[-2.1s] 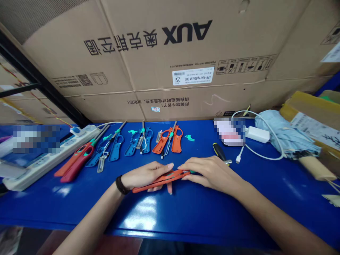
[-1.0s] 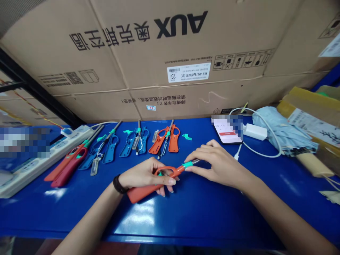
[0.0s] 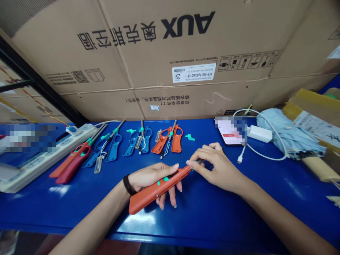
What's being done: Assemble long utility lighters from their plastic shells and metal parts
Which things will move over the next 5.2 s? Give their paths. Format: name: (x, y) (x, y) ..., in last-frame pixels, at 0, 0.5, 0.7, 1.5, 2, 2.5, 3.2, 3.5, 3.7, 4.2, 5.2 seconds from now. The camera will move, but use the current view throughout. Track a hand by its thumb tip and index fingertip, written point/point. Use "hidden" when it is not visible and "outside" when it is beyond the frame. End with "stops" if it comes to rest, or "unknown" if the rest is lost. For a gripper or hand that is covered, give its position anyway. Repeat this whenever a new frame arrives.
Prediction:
orange utility lighter with green collar: (172, 181) (169, 183) (169, 179) (169, 182) (168, 185) (167, 186) (169, 181) (166, 182) (165, 182) (164, 186) (167, 186)
left hand: (180, 164)/(180, 193) (179, 168)/(180, 191) (178, 162)/(180, 188) (180, 164)/(178, 189) (180, 170)/(181, 191) (180, 176)/(181, 191) (176, 188)/(177, 189) (173, 185)/(173, 192) (174, 186)/(170, 193) (174, 175)/(177, 190) (178, 184)/(177, 190)
right hand: (187, 163)/(192, 168) (190, 163)/(189, 169) (188, 167)/(188, 167) (189, 168)/(193, 173) (188, 172)/(191, 172) (190, 171)/(190, 175) (188, 173)/(186, 171) (188, 176)/(185, 171) (190, 175)/(186, 171) (190, 171)/(187, 170) (194, 179)/(189, 175)

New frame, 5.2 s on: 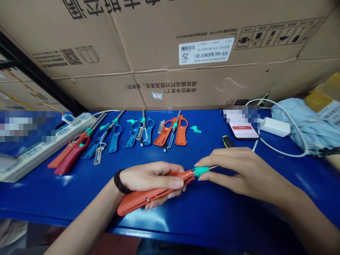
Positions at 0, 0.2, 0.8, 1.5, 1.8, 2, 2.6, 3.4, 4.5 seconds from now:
orange utility lighter with green collar: (172, 183) (173, 185) (174, 185) (172, 189) (172, 189) (174, 187) (174, 186) (175, 188) (177, 190)
left hand: (186, 183)/(184, 187) (185, 187)/(182, 189) (188, 181)/(188, 183) (184, 169)/(186, 184) (185, 176)/(189, 185) (181, 209)/(186, 178) (179, 206)/(183, 178) (176, 212)/(180, 181) (187, 175)/(191, 198)
right hand: (203, 177)/(197, 171) (205, 178)/(197, 173) (205, 180)/(206, 180) (206, 184)/(204, 180) (204, 183)/(202, 178) (207, 182)/(205, 177) (206, 178)/(203, 175) (208, 180)/(203, 175) (214, 182)/(213, 178)

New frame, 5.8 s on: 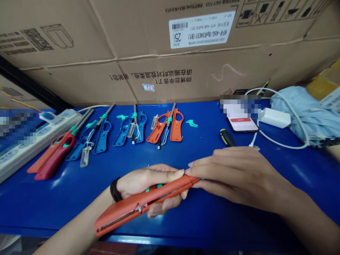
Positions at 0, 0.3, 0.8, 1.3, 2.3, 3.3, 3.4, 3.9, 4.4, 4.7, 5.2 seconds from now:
orange utility lighter with green collar: (173, 188) (173, 188) (173, 188) (174, 193) (173, 197) (174, 193) (175, 197) (179, 196) (183, 195) (185, 192) (187, 186)
left hand: (186, 172)/(186, 196) (186, 171)/(183, 200) (169, 187)/(184, 179) (162, 207)/(189, 185) (141, 232)/(153, 195) (154, 213)/(159, 194) (157, 216)/(164, 198) (169, 216)/(180, 200) (168, 213)/(176, 190) (167, 215)/(178, 202) (160, 210)/(175, 192)
right hand: (200, 181)/(191, 175) (200, 181)/(190, 174) (199, 180)/(190, 176) (204, 182)/(193, 180) (212, 188)/(199, 184) (195, 193)/(186, 175) (190, 199)/(180, 183) (191, 197)/(183, 189) (191, 200)/(181, 185) (193, 198)/(182, 180) (189, 193)/(181, 181)

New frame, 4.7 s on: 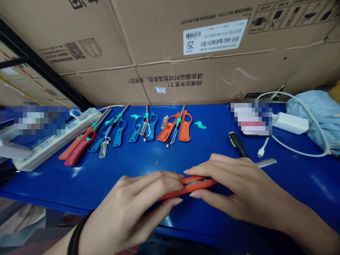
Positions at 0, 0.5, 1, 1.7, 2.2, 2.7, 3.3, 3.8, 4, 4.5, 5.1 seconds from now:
orange utility lighter with green collar: (191, 185) (193, 180) (195, 176) (199, 168) (199, 170) (198, 172) (192, 171) (189, 170) (187, 170) (184, 171) (181, 168)
left hand: (175, 203)/(184, 191) (168, 199)/(182, 184) (170, 192)/(184, 175) (175, 185)/(188, 170) (179, 179)/(188, 166) (184, 178)/(192, 172) (180, 176)/(186, 169) (182, 176)/(185, 165) (180, 175)/(184, 167) (179, 176)/(185, 169) (177, 176)/(180, 168)
right hand: (198, 192)/(189, 175) (195, 187)/(188, 175) (193, 182)/(186, 170) (198, 175)/(193, 165) (197, 176)/(194, 169) (196, 178)/(189, 167) (194, 176)/(190, 168) (193, 174)/(188, 167) (191, 173)/(186, 167) (190, 174)/(184, 167) (195, 173)/(191, 164)

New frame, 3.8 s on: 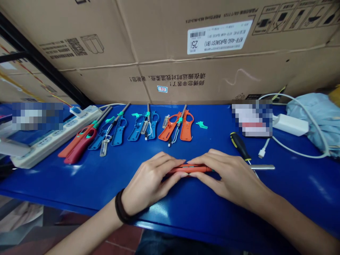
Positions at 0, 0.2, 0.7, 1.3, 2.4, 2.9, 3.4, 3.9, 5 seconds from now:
orange utility lighter with green collar: (192, 169) (190, 169) (186, 170) (184, 168) (175, 168) (177, 171) (174, 165) (176, 167) (173, 172)
left hand: (185, 175)/(188, 164) (182, 175)/(186, 167) (182, 175)/(187, 168) (180, 176)/(182, 167) (165, 173)/(168, 166) (161, 175)/(168, 168) (161, 171)/(165, 163) (165, 172)/(168, 165) (146, 185)/(160, 174)
right hand: (196, 174)/(190, 167) (193, 172)/(189, 166) (192, 173)/(187, 167) (197, 173)/(194, 163) (201, 170)/(199, 163) (205, 162)/(202, 165) (204, 166)/(198, 160) (205, 169)/(198, 164) (205, 171)/(196, 161)

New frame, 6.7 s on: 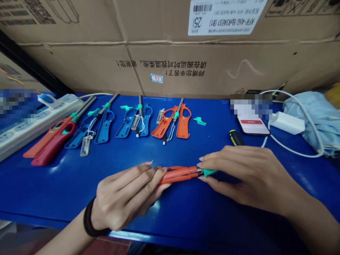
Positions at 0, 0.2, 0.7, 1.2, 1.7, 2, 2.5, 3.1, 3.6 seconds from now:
orange utility lighter with green collar: (175, 174) (174, 173) (178, 178) (178, 178) (178, 180) (178, 178) (179, 174) (179, 175) (182, 173)
left hand: (159, 181)/(162, 174) (159, 180)/(161, 171) (161, 184)/(165, 176) (163, 186)/(169, 175) (168, 186)/(173, 177) (172, 186)/(178, 174) (166, 186)/(166, 173) (165, 183)/(162, 181) (187, 181)/(175, 177)
right hand: (208, 176)/(202, 170) (213, 172)/(205, 166) (201, 179)/(194, 173) (199, 180)/(192, 174) (191, 183)/(187, 176) (192, 181)/(186, 174) (193, 178)/(187, 169) stops

